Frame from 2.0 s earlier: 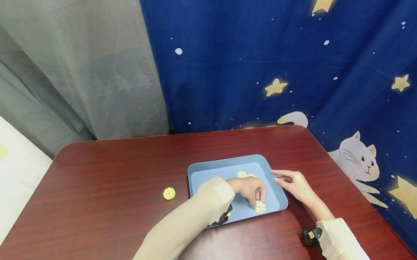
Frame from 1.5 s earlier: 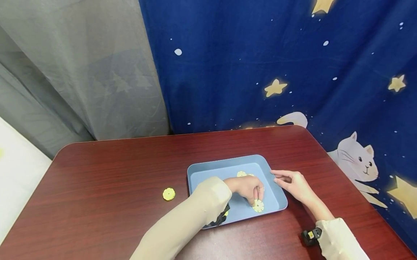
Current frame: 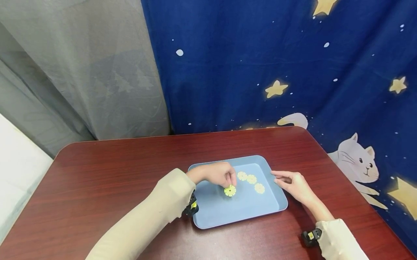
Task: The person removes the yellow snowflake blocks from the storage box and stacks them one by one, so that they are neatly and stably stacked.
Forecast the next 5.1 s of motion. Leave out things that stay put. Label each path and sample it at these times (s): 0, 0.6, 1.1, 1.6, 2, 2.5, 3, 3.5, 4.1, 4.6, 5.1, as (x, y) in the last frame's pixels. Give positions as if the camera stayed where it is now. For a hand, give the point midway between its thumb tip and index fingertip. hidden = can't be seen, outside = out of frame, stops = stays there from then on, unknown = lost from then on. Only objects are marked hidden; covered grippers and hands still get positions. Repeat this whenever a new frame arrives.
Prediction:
yellow snowflake block: (230, 191) (215, 185) (202, 185) (185, 187) (175, 188) (170, 194) stops
left hand: (227, 186) (211, 180) (198, 180) (181, 181) (170, 184) (165, 190) (165, 190) (166, 191) (166, 190) (170, 187) (193, 180)

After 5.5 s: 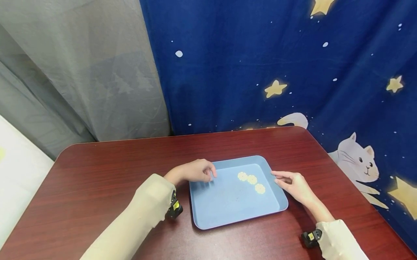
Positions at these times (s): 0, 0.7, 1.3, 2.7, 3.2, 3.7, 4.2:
left hand: (209, 179) (230, 178) (237, 176) (238, 178) stops

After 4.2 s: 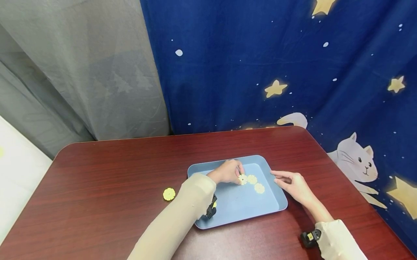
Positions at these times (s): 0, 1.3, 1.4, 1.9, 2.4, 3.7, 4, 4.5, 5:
yellow snowflake block: (242, 179) (228, 173) (226, 172) (209, 172) (195, 174) (169, 193) stops
left hand: (238, 180) (224, 171) (222, 170) (204, 169) (191, 171) (162, 189) stops

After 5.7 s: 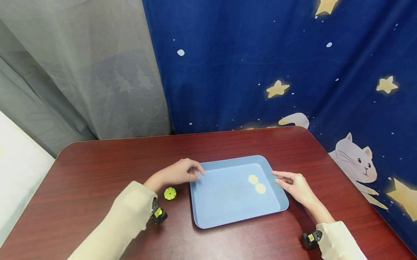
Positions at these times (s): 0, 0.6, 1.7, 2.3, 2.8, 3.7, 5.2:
yellow snowflake block: (253, 179) (253, 179) (253, 180) (253, 179) (253, 181) (253, 180) (241, 176)
left hand: (196, 177) (225, 181) (248, 180) (248, 181) (248, 182) (248, 182) (237, 174)

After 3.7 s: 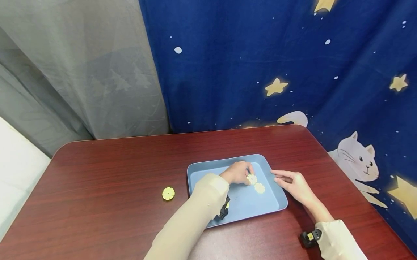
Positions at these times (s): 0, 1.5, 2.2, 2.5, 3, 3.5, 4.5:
yellow snowflake block: (252, 179) (240, 175) (226, 170) (217, 170) (199, 173) (178, 180) (168, 191)
left hand: (248, 181) (236, 174) (221, 168) (212, 168) (194, 170) (172, 177) (161, 188)

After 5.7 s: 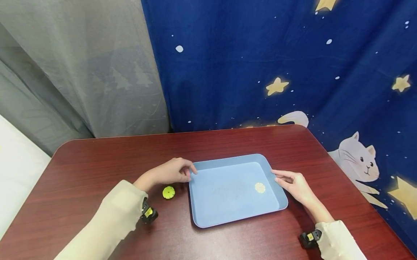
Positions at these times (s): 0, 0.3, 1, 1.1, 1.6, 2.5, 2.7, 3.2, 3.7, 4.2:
yellow snowflake block: (260, 188) (260, 188) (260, 188) (260, 188) (260, 188) (259, 187) (259, 186) (258, 185) (252, 182) (241, 180)
left hand: (188, 177) (204, 178) (238, 186) (241, 186) (251, 186) (253, 188) (253, 187) (253, 185) (247, 179) (237, 177)

